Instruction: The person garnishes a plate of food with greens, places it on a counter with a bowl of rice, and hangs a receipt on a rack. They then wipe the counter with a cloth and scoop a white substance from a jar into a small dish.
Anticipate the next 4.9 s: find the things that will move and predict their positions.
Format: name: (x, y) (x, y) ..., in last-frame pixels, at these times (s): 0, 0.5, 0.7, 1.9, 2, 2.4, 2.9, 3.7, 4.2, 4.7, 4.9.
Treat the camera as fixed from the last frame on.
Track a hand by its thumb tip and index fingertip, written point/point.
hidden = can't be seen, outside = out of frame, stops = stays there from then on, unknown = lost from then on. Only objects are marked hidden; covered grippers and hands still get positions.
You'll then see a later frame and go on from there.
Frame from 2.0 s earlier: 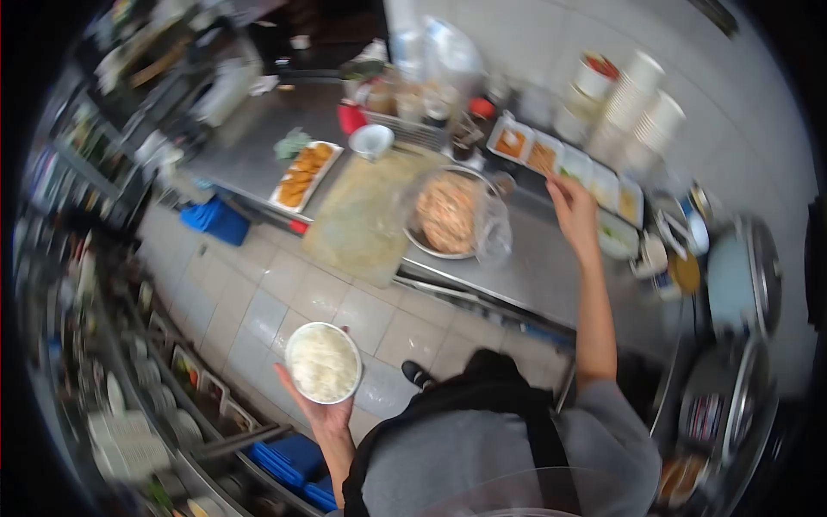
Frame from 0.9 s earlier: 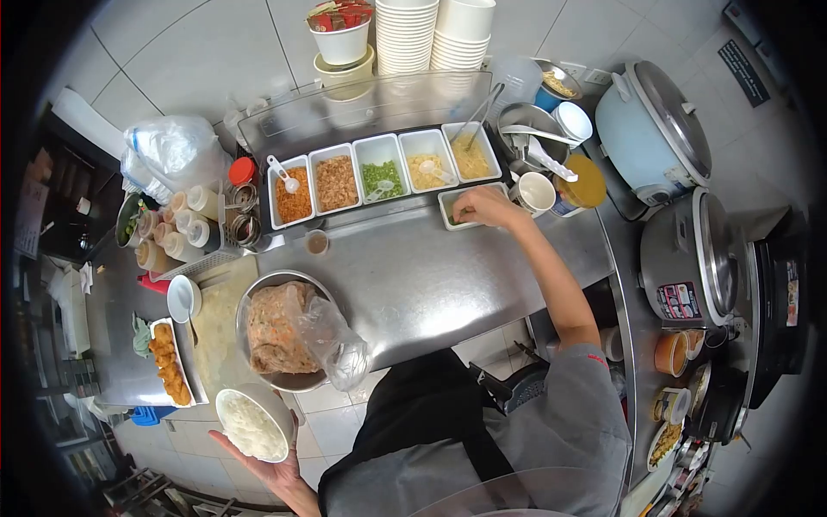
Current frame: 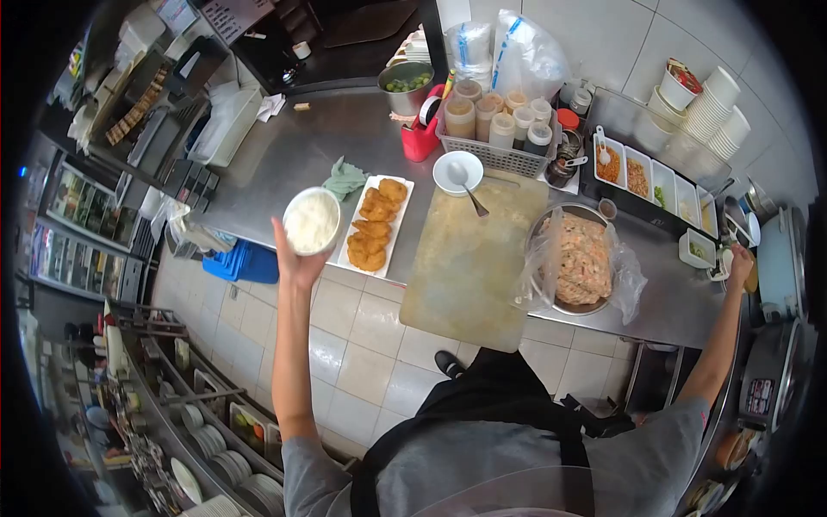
white bowl of rice: (311, 221) (363, 142) (370, 144) (378, 137) stops
leafy cilantro sprig: (719, 240) (733, 244) (734, 245) (661, 396) (665, 396) (675, 394) (676, 328) (717, 231) (715, 234) (571, 209) (436, 206)
left hand: (274, 218)/(310, 204) (341, 126)/(363, 131) (350, 124)/(367, 133) (651, 392)/(657, 380) (654, 396)/(655, 386) (666, 389)/(666, 385) (660, 339)/(661, 335) (712, 236)/(711, 238) (712, 230)/(708, 240) (539, 214)/(557, 227) (419, 229)/(429, 229)
right hand: (733, 244)/(733, 242) (736, 245)/(736, 244) (740, 249)/(740, 246) (665, 401)/(668, 396) (676, 407)/(680, 397) (663, 421)/(675, 410) (655, 349)/(667, 344) (726, 268)/(725, 262) (715, 230)/(713, 228) (576, 199)/(574, 198) (442, 197)/(441, 196)

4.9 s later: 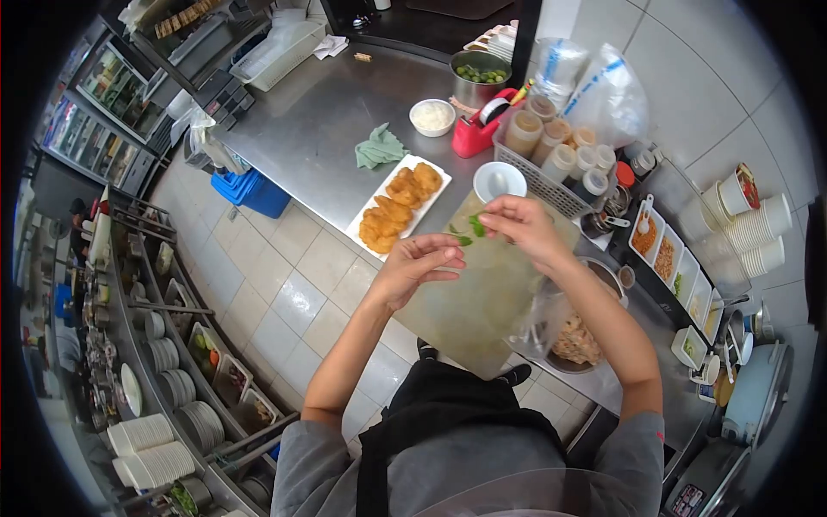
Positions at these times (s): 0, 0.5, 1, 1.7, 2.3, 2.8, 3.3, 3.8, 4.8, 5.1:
leafy cilantro sprig: (474, 226) (391, 210) (389, 200) (393, 203) (393, 202) (399, 195) (398, 194) (402, 193) (391, 210) (390, 212)
left hand: (448, 244)/(457, 245) (379, 220)/(380, 223) (380, 211)/(383, 220) (387, 210)/(389, 213) (385, 211)/(381, 210) (391, 211)/(387, 210) (391, 208)/(385, 208) (391, 206)/(386, 203) (384, 227)/(374, 225) (379, 227)/(372, 224)
right hand: (484, 219)/(483, 216) (393, 204)/(399, 203) (393, 194)/(399, 191) (396, 189)/(405, 186) (397, 192)/(405, 186) (402, 194)/(415, 187) (403, 192)/(422, 184) (404, 191)/(423, 183) (396, 194)/(424, 176) (406, 188)/(431, 172)

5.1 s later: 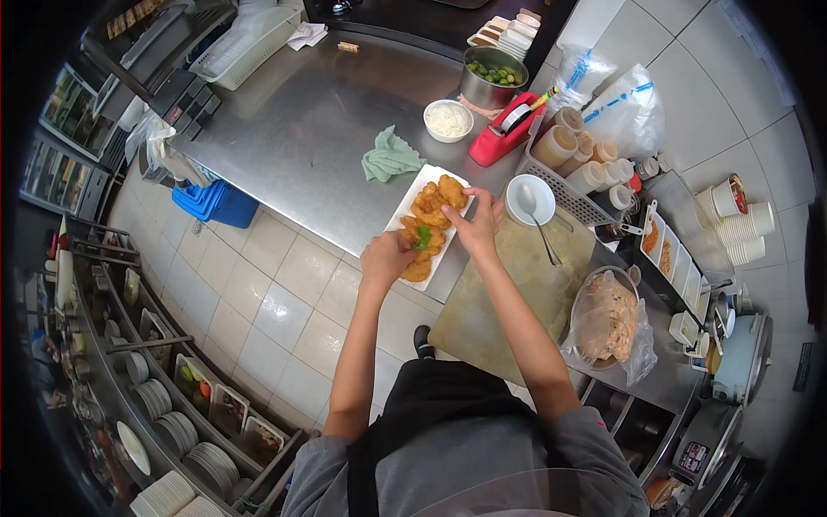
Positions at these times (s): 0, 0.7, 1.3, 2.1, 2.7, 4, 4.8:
leafy cilantro sprig: (423, 237) (540, 250) (719, 334) hidden hidden hidden hidden
thin cilantro sprig: hidden hidden hidden hidden (691, 328) (701, 332) (705, 342)
left hand: (412, 254)/(403, 251) (516, 253)/(520, 246) (717, 323)/(723, 323) (685, 334)/(684, 332) (691, 324)/(690, 319) (696, 327)/(696, 324) (707, 340)/(708, 334)
right hand: (444, 210)/(469, 192) (610, 325)/(612, 315) (698, 366)/(702, 359) (695, 366)/(697, 360) (703, 363)/(705, 358) (711, 335)/(709, 333) (712, 332)/(711, 333)

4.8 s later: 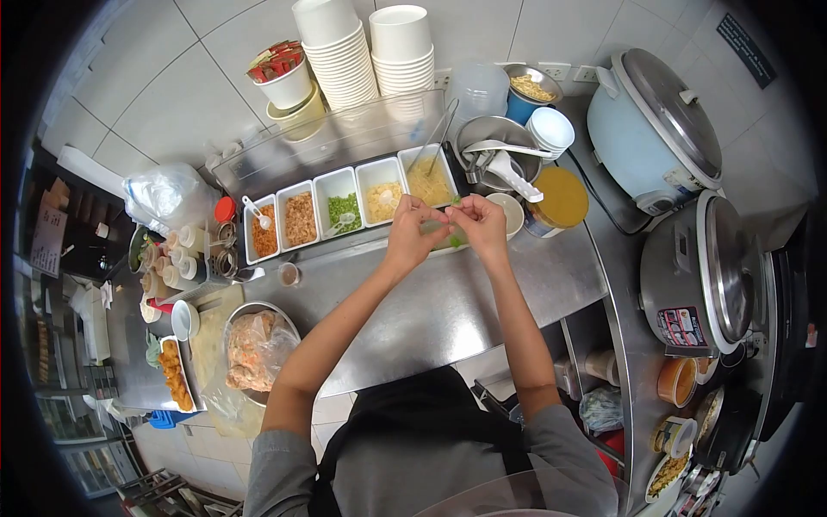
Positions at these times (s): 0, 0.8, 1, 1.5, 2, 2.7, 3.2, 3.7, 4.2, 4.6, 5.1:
thin cilantro sprig: (452, 233) (428, 242) (432, 245) (432, 241) (557, 313) (257, 393) (163, 396) (169, 380) stops
left hand: (449, 229)/(443, 218) (428, 241)/(428, 241) (430, 233)/(430, 233) (434, 226)/(434, 225) (348, 398)/(355, 357) (271, 503)/(258, 498) (215, 466)/(205, 454) (192, 457)/(186, 447) (149, 418)/(146, 409) (142, 405)/(139, 397) (153, 387)/(151, 385)
right hand: (448, 210)/(454, 210) (478, 204)/(475, 195) (478, 206)/(476, 198) (444, 250)/(451, 245) (566, 344)/(569, 340) (368, 397)/(373, 396) (156, 403)/(156, 397) (165, 388)/(165, 387) (170, 400)/(171, 399) (169, 399)/(169, 397) (165, 386)/(160, 382)

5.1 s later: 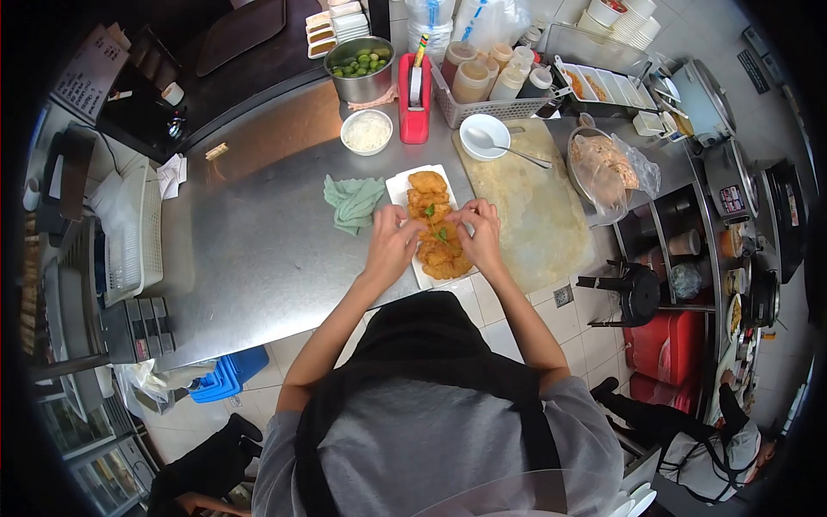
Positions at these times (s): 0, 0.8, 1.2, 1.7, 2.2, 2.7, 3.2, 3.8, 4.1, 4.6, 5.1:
white bowl of rice: (367, 132) (367, 132) (367, 132) (367, 132) (367, 132) (367, 132) (367, 132) (367, 132) (361, 129) (273, 109) (231, 85)
white rectangular plate of fried food: (433, 225) (433, 225) (433, 225) (444, 229) (401, 211) (235, 136) (193, 123) (204, 101) stops
green cloth: (351, 202) (335, 205) (327, 205) (327, 205) (327, 205) (327, 205) (327, 205) (327, 205) (327, 205) (327, 205) (340, 206)
left hand: (413, 239)/(422, 229) (328, 226)/(328, 223) (357, 173)/(361, 164) (436, 156)/(434, 161) (327, 148)/(352, 149) (168, 143)/(194, 142) (147, 155)/(164, 153) (202, 152)/(192, 144) (207, 158)/(193, 151) (204, 165)/(190, 156) (179, 132)/(191, 125)
right hand: (460, 222)/(452, 217) (345, 213)/(341, 209) (435, 255)/(447, 240) (470, 279)/(465, 260) (455, 228)/(440, 217) (271, 101)/(287, 99) (201, 72)/(216, 71) (345, 97)/(376, 90) (336, 149)/(372, 104) (264, 132)/(276, 85) (222, 102)/(230, 66)

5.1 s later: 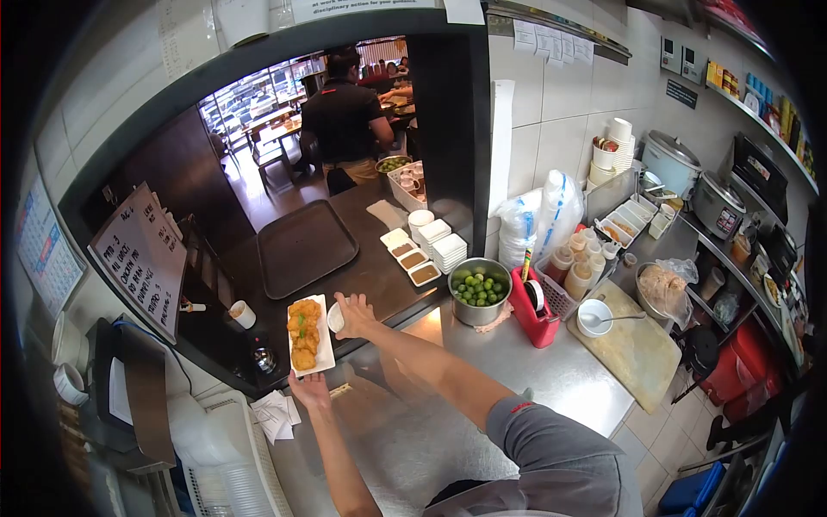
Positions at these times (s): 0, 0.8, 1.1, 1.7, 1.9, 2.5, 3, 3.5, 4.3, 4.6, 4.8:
green cloth: (507, 418) (510, 412) (484, 424) stops
wooden clothespin: hidden hidden (72, 428) hidden hidden hidden (329, 288) (318, 290) (327, 291) stops
curled paper receipt: (70, 383) (70, 383) (70, 383) (70, 383) (70, 383) (70, 383) (70, 383) (70, 383) (66, 419) outside (358, 499)
right hand: (341, 339)/(337, 297) (512, 415)/(510, 403) (493, 436)/(476, 409) (479, 439)/(462, 412) (434, 425)/(417, 394) (296, 396)/(271, 383) (335, 269)/(333, 272) (313, 266)/(320, 265) (69, 409)/(63, 392) outside (416, 511)/(351, 493)

